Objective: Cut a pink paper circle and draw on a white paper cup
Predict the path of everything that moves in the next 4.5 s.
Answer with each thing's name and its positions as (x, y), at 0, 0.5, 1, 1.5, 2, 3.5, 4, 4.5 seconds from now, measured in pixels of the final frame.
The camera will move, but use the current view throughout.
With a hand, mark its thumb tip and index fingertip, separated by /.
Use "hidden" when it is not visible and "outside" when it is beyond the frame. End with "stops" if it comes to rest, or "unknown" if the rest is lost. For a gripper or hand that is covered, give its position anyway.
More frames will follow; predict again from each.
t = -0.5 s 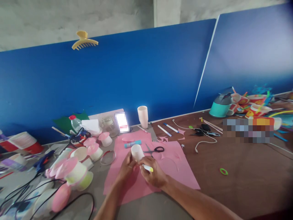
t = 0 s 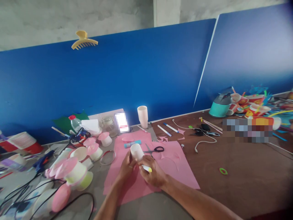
white marker with yellow end: (146, 168) (152, 164) (152, 163) (152, 163) (153, 160) hidden (149, 156) (149, 156)
left hand: (138, 157)/(137, 151) (138, 156)/(137, 151) (139, 156)/(137, 152) (138, 157)/(138, 152) (137, 157)/(137, 149) (132, 153)/(134, 147) stops
right hand: (141, 166)/(138, 168) (145, 160)/(141, 160) (145, 159)/(141, 160) (145, 158)/(141, 158) (146, 156)/(143, 156) unknown

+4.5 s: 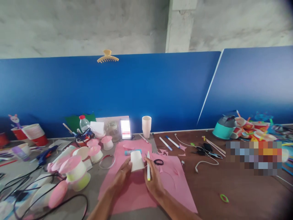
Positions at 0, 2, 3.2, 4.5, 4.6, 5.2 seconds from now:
white marker with yellow end: (148, 166) (150, 168) (147, 182) stops
left hand: (132, 161)/(136, 156) (135, 167)/(136, 154) stops
right hand: (147, 168)/(143, 158) (147, 170)/(146, 159) (142, 174)/(135, 171) (142, 173)/(137, 170) (142, 175)/(135, 171) (141, 175)/(135, 172)

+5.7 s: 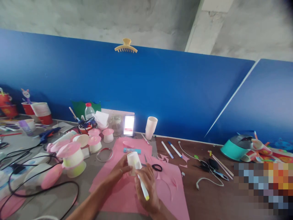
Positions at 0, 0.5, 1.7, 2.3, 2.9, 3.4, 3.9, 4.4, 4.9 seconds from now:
white marker with yellow end: (144, 188) (145, 187) (144, 185) (144, 185) (144, 186) (145, 184) (146, 184) stops
right hand: (139, 177)/(133, 173) (140, 176)/(135, 172) (141, 174)/(137, 171) (141, 174)/(137, 172) (141, 174)/(137, 173) (142, 173)/(138, 173) (142, 173)/(138, 174) stops

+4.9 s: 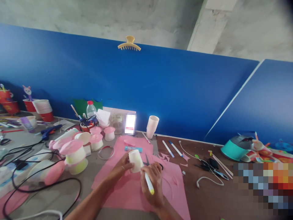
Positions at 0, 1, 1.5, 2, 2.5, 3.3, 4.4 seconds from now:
white marker with yellow end: (149, 183) (148, 186) (148, 185) (148, 185) (147, 187) (143, 190) (144, 190)
right hand: (144, 172)/(140, 174) (144, 173)/(139, 176) (144, 173)/(139, 175) (144, 173)/(139, 175) (143, 175)/(138, 177) (140, 178)/(134, 180) (140, 177)/(135, 178)

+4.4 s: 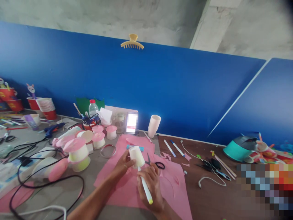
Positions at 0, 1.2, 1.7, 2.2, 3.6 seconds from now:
right hand: (142, 175)/(137, 176) (143, 174)/(138, 173) (142, 174)/(138, 174) (145, 172)/(140, 171) (143, 173)/(138, 170)

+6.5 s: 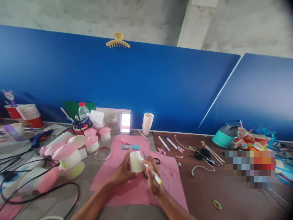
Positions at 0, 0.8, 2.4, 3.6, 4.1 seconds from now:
small white paper cup: (136, 161) (136, 161) (136, 161) (138, 166) (137, 172)
white marker with yellow end: (153, 174) (153, 174) (157, 172) (150, 162) (149, 162)
left hand: (139, 174)/(133, 149) (138, 173)/(130, 147) (138, 171)/(130, 147) (141, 179)/(137, 153) (126, 158)/(127, 149)
right hand: (148, 166)/(142, 163) (147, 166)/(142, 166) (151, 164)/(144, 167) (146, 161)/(146, 152) (145, 161)/(145, 151)

